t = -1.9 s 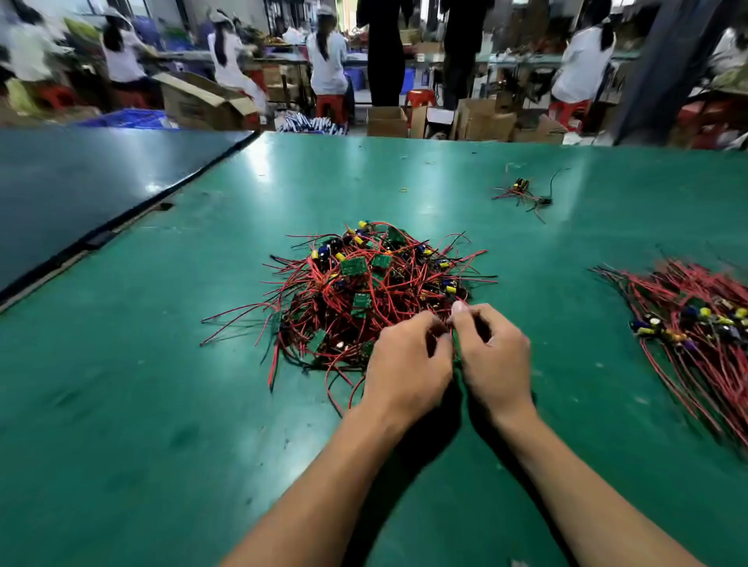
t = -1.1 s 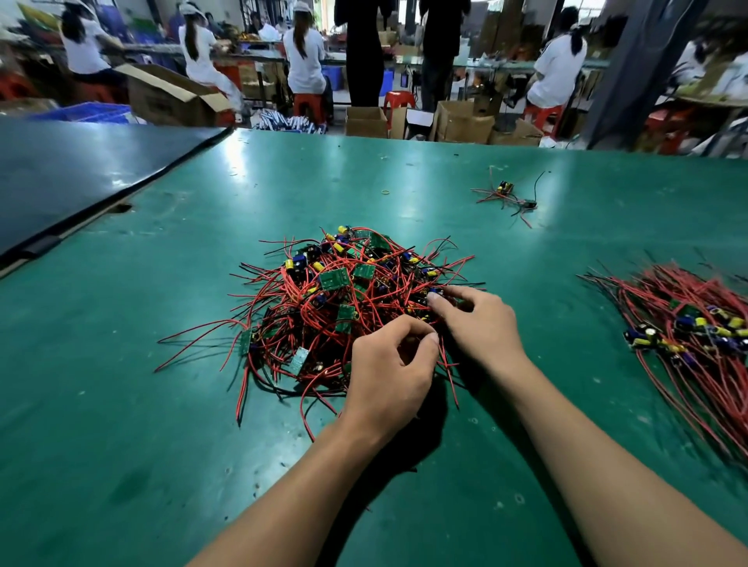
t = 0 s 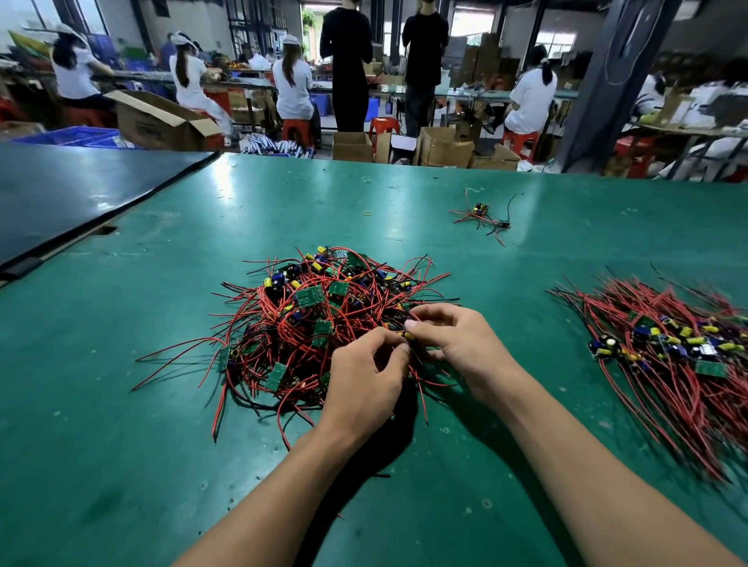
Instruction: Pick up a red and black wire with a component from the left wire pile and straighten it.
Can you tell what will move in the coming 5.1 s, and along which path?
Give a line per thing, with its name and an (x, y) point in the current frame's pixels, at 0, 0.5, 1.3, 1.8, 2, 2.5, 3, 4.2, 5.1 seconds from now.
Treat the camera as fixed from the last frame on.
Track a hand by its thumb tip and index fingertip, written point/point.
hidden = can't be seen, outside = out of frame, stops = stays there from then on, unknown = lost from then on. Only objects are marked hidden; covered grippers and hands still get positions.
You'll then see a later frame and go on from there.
small circuit board with red and black wires: (399, 319) (437, 355) (425, 371) (429, 354) (433, 363) (424, 373) (423, 395) (426, 394) (424, 404)
left hand: (402, 341)/(407, 344) (396, 328)/(409, 343) (429, 348)/(426, 359) (443, 370)/(434, 354) (438, 380)/(430, 357) (437, 375)/(437, 370) (431, 373)/(439, 385) (438, 371)/(436, 391) (442, 371)/(443, 386)
right hand: (409, 318)/(411, 312) (432, 349)/(410, 336) (425, 356)/(400, 338) (431, 332)/(443, 334) (432, 330)/(445, 340) (422, 337)/(450, 363) (415, 354)/(405, 367) (443, 326)/(436, 347) (499, 292)/(453, 315)

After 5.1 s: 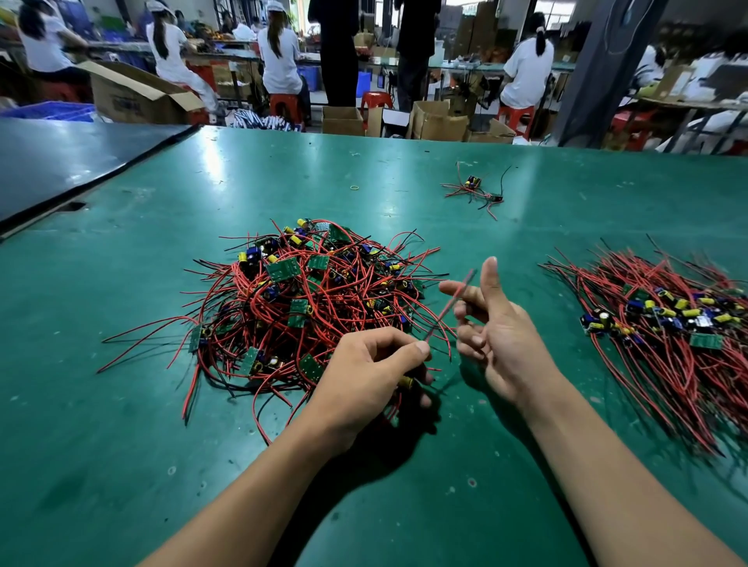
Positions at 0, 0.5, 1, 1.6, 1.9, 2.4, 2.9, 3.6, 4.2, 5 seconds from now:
small circuit board with red and black wires: (406, 380) (380, 308) (408, 326) (422, 364) (409, 371) (417, 382) (411, 383) (415, 386) (416, 387) (410, 356)
left hand: (425, 345)/(427, 361) (369, 286)/(373, 287) (402, 303)/(418, 322) (419, 349)/(425, 350) (411, 339)/(422, 349) (425, 360)/(424, 376) (419, 349)/(429, 367) (430, 358)/(436, 378) (428, 352)/(435, 370) (395, 307)/(421, 334)
right hand: (487, 262)/(439, 288) (381, 331)/(386, 330) (412, 312)/(412, 347) (410, 308)/(390, 326) (398, 310)/(381, 338) (425, 308)/(415, 330) (401, 320)/(389, 355) (457, 280)/(463, 318) (443, 285)/(423, 308) (470, 265)/(432, 298)

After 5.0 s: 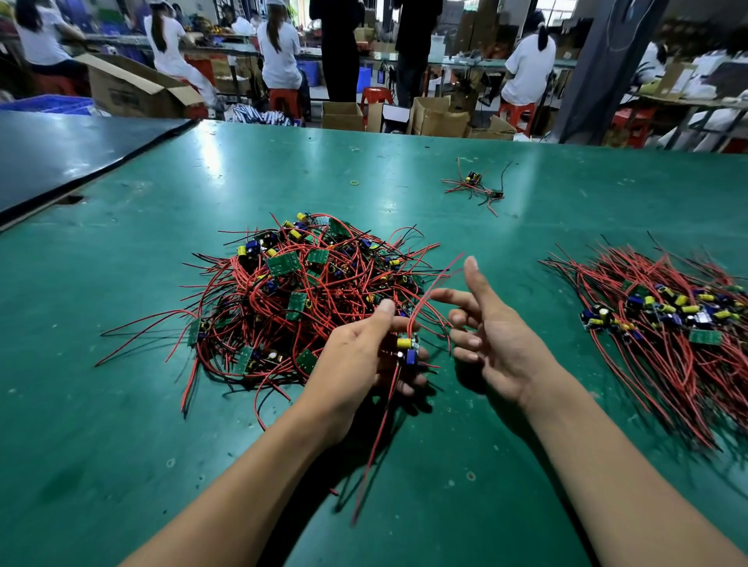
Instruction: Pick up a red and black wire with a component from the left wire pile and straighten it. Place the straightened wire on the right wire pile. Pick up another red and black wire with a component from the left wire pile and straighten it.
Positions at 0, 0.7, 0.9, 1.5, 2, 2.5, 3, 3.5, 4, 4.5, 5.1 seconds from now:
small circuit board with red and black wires: (408, 350) (446, 306) (496, 309) (505, 308) (547, 330) stops
small circuit board with red and black wires: hidden hidden hidden hidden hidden (404, 312) (415, 299) (438, 339) (426, 333) (424, 362) (416, 329)
left hand: (393, 302)/(420, 330) (394, 313)/(409, 314) (408, 341)/(415, 330) (414, 354)/(422, 343) (410, 347)/(418, 332) (401, 323)/(415, 319) (404, 317)/(400, 338) (431, 344)/(424, 336) (421, 316)/(433, 351) (439, 343)/(443, 347) (416, 334)/(432, 347)
right hand: (469, 260)/(431, 293) (432, 307)/(438, 294) (479, 309)/(488, 299) (469, 316)/(478, 311) (423, 329)/(420, 309) (430, 343)/(407, 318) (462, 370)/(445, 345) (440, 354)/(443, 396) (418, 363)/(434, 402) (433, 321)/(423, 349) (418, 323)/(427, 315)

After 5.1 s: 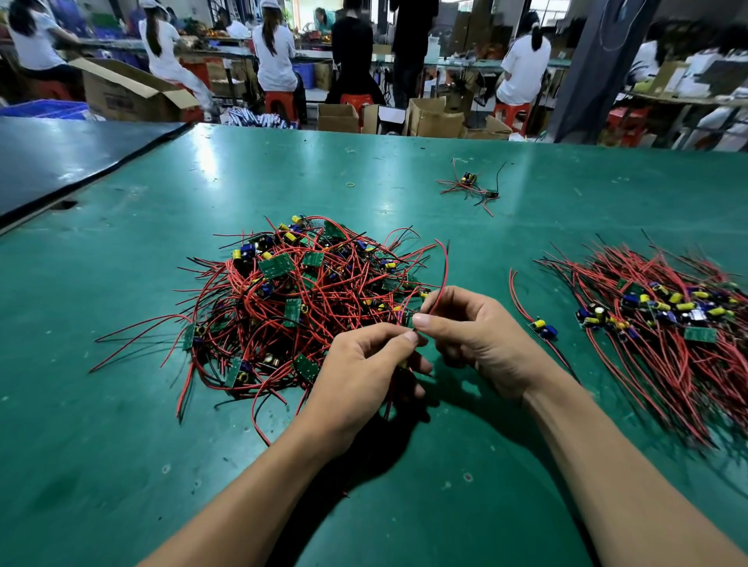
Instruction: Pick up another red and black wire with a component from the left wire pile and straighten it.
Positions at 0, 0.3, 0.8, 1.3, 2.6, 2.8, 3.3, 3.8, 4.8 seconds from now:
small circuit board with red and black wires: (411, 331) (404, 368) (410, 368) (405, 368) (403, 370) (402, 372) (396, 380) (389, 342) (428, 325)
left hand: (412, 336)/(428, 348) (414, 341)/(430, 357) (421, 341)/(436, 358) (415, 337)/(426, 355) (418, 342)/(429, 364) (417, 342)/(429, 363) (412, 334)/(424, 349) (384, 293)/(388, 299) (408, 317)/(407, 316)
right hand: (414, 324)/(422, 316) (404, 331)/(385, 329) (432, 283)/(418, 300) (398, 320)/(385, 326) (454, 276)/(426, 297) (464, 272)/(433, 289) (466, 264)/(421, 278) (386, 369)/(398, 354) (415, 303)/(424, 318)

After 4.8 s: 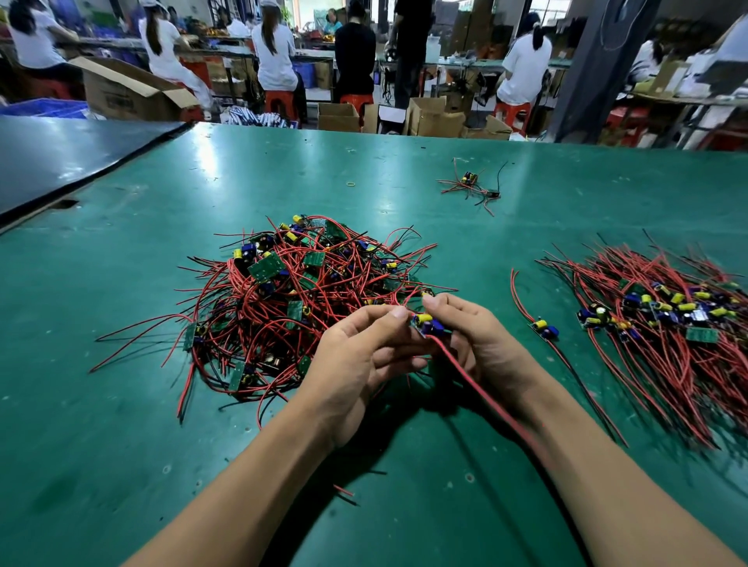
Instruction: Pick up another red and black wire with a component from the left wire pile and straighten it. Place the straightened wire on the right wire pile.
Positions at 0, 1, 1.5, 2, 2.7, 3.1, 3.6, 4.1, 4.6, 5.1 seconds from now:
small circuit board with red and black wires: (430, 325) (427, 373) (411, 371) (409, 380) (409, 380) (401, 373) (411, 387) (410, 362) (414, 339) (469, 314)
left hand: (410, 317)/(409, 316) (430, 346)/(434, 355) (426, 345)/(429, 362) (417, 343)/(430, 355) (425, 344)/(431, 362) (409, 334)/(421, 348) (427, 351)/(432, 367) (392, 301)/(427, 326) (354, 286)/(410, 300) (373, 298)/(415, 306)
right hand: (416, 303)/(426, 318) (434, 285)/(424, 309) (416, 291)/(395, 326) (418, 293)/(400, 329) (457, 273)/(450, 314) (402, 312)/(389, 336) (467, 274)/(454, 297) (491, 256)/(439, 291) (394, 326)/(417, 315) (462, 300)/(465, 288)

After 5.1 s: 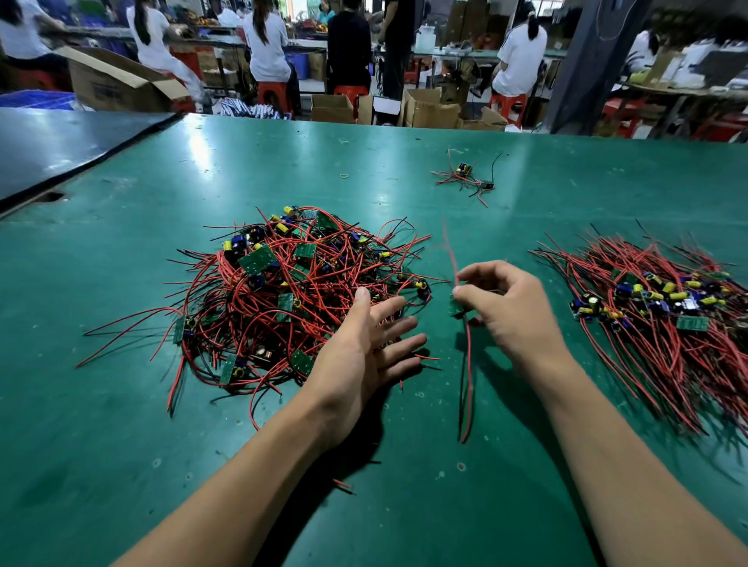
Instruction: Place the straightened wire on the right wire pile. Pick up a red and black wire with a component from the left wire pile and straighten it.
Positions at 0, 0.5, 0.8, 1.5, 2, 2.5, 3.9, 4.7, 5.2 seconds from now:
small circuit board with red and black wires: (462, 304) (476, 311) (531, 319) (546, 321) stops
small circuit board with red and black wires: (422, 288) (422, 288) (422, 288) (451, 305) (471, 269) (411, 318) (407, 354) (412, 374) (404, 374)
left hand: (366, 289)/(408, 297) (367, 292)/(415, 310) (370, 293)/(421, 318) (379, 296)/(424, 334) (406, 320)/(421, 332) (421, 317)/(439, 334) (411, 334)/(415, 341) (420, 347)/(429, 368) (416, 333)/(426, 353)
right hand: (455, 291)/(458, 279) (429, 318)/(426, 315) (466, 308)/(462, 305) (432, 300)/(429, 291) (479, 250)/(468, 249) (405, 304)/(399, 304) (403, 299)/(380, 321) (405, 304)/(397, 332) (416, 276)/(397, 314)

